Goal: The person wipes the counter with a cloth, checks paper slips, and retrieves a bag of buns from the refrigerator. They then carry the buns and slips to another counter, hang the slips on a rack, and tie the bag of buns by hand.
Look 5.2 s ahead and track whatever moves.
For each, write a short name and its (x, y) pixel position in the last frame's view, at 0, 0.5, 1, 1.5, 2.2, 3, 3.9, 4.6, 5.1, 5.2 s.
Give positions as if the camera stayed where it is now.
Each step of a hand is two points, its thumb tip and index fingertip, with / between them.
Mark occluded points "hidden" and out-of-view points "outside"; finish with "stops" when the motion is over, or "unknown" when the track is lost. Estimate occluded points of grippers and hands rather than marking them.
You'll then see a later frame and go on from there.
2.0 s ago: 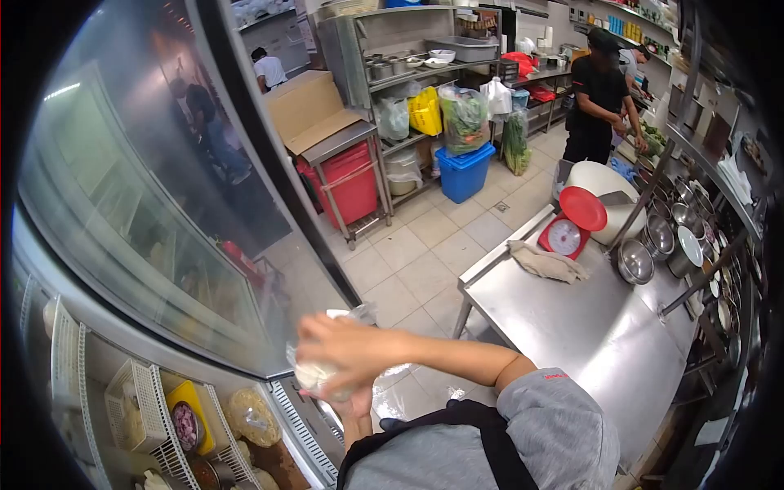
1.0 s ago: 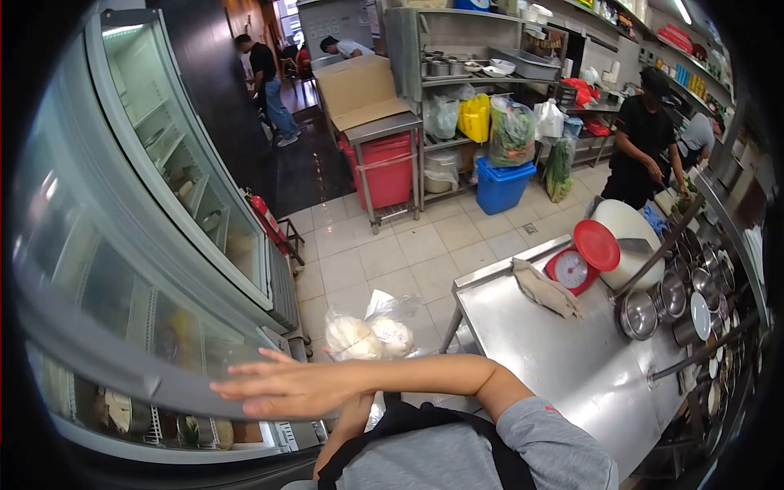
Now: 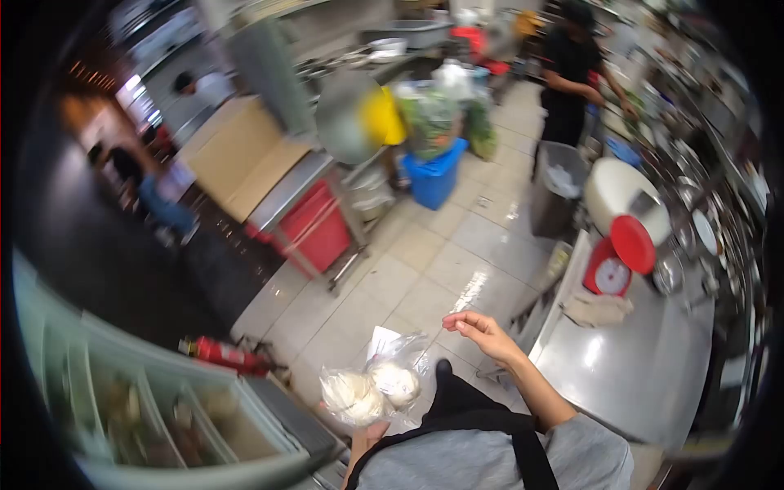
clear plastic bags of white buns: (370, 388) (435, 207) (455, 116) (497, 71) (492, 41) (526, 32) (572, 38) (599, 45) (627, 63) (628, 65)
white paper order slip: (383, 342) (463, 188) (472, 119) (517, 76) (516, 36) (558, 49) (583, 56) (599, 51) stops
white paper order slip: (386, 343) (466, 189) (474, 119) (519, 76) (520, 37) (561, 49) (584, 56) (601, 52) stops
left hand: (346, 396)/(378, 378) (410, 207)/(438, 214) (436, 118)/(456, 128) (483, 75)/(499, 83) (482, 38)/(492, 42) (517, 29)/(526, 31) (565, 38)/(574, 43) (597, 47)/(602, 52) (631, 71)/(635, 75) (631, 74)/(636, 77)
right hand: (457, 326)/(445, 322) (479, 184)/(474, 181) (476, 121)/(472, 125) (517, 77)/(516, 78) (521, 36)/(521, 36) (562, 49)/(562, 49) (584, 56)/(585, 56) (601, 52)/(600, 52) stops

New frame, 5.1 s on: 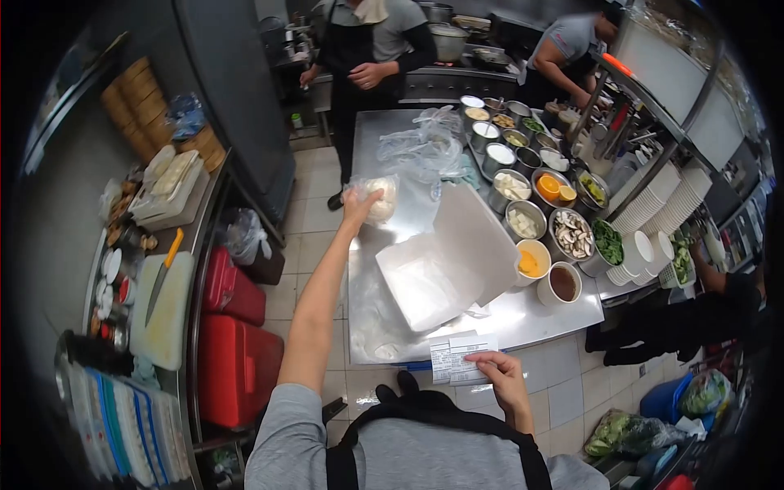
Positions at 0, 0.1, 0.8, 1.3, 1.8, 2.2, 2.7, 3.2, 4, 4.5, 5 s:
clear plastic bags of white buns: (379, 200) (399, 195) (404, 197) (404, 197) (419, 205) (401, 201) stops
white paper order slip: (453, 360) (457, 351) (418, 316) (326, 286) (343, 291) (337, 252) (233, 222) (55, 183) (61, 141) hidden hidden
white paper order slip: (473, 359) (478, 354) (445, 319) (373, 313) (396, 330) (365, 269) (253, 233) (193, 228) (208, 221) (200, 223) (215, 175)
left hand: (381, 194)/(366, 185) (406, 202)/(385, 180) (385, 205)/(369, 176) (423, 203)/(423, 170) (426, 192)/(424, 193) (348, 201)/(368, 200) (217, 218)/(225, 191) (49, 190)/(48, 177) (54, 132)/(53, 140) unknown
right hand: (477, 365)/(467, 358) (482, 360)/(473, 352) (451, 326)/(440, 320) (377, 321)/(369, 312) (397, 333)/(396, 322) (370, 271)/(368, 252) (260, 238)/(249, 228) (198, 232)/(190, 226) (211, 224)/(205, 218) (204, 225)/(197, 221) (215, 188)/(232, 153)

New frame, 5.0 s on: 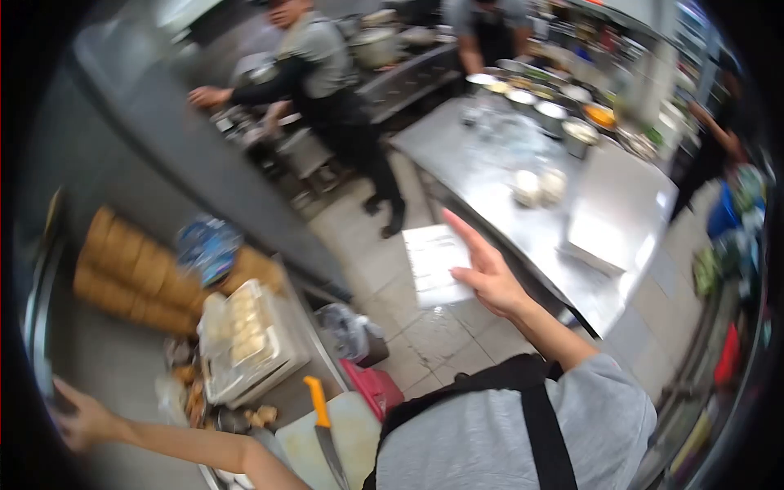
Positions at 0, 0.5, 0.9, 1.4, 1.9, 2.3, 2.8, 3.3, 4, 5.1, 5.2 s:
white paper order slip: (439, 265) (686, 303) (733, 358) hidden hidden hidden hidden hidden hidden hidden hidden
right hand: (459, 279)/(447, 221) (688, 314)/(691, 300) (727, 377)/(734, 362) unknown

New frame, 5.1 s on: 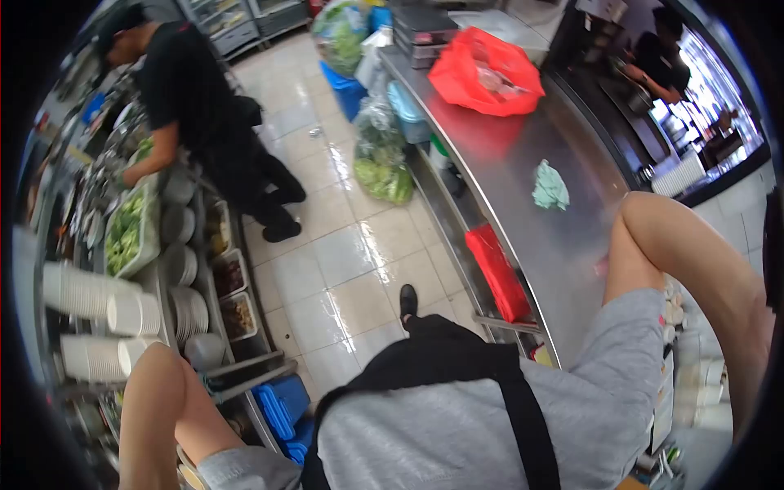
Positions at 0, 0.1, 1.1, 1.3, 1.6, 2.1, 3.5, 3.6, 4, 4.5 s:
green cloth: (550, 186) (550, 186) (508, 138) (563, 183) (614, 202) (545, 125) (572, 160) stops
white paper order slip: hidden hidden outside outside outside outside (432, 7) stops
right hand: (642, 428)/(663, 467) (580, 102)/(571, 59) (550, 118)/(550, 124) (551, 175)/(575, 187) (600, 189)/(614, 193) (544, 130)/(546, 120) (551, 24)/(561, 16) outside outside outside

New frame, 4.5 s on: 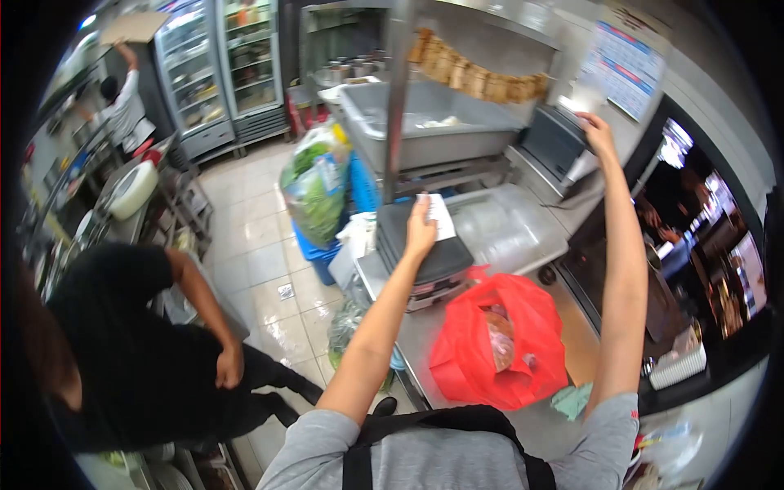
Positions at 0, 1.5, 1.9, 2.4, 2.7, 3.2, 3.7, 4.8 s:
white paper order slip: (436, 217) (654, 457) (611, 477) outside outside outside outside hidden
left hand: (430, 221)/(427, 195) (644, 466)/(655, 462) (598, 487)/(613, 482) outside outside outside outside unknown

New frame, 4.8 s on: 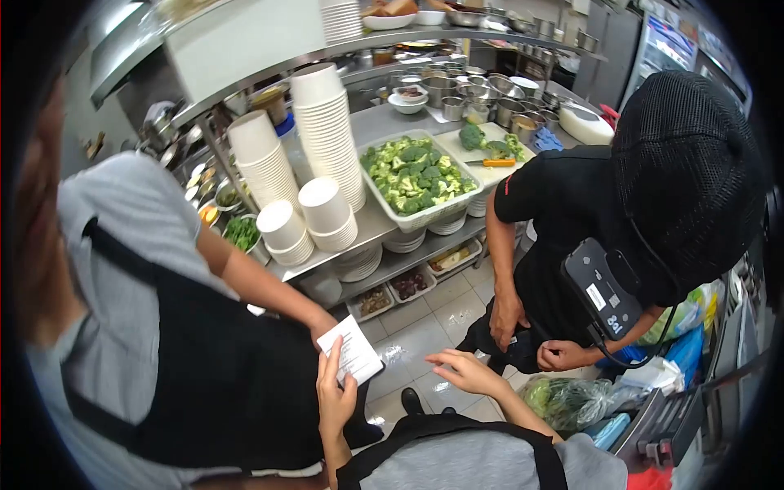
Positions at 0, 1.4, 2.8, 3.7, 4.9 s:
white paper order slip: (350, 352) (363, 193) (444, 124) (474, 6) hidden
left hand: (345, 377)/(339, 339) (356, 211)/(356, 180) (438, 136)/(442, 120) (479, 63)/(460, 35) (451, 137)/(439, 115)
right hand: (436, 372)/(428, 361) (443, 205)/(457, 197) outside (500, 27)/(494, 20) (506, 1)/outside

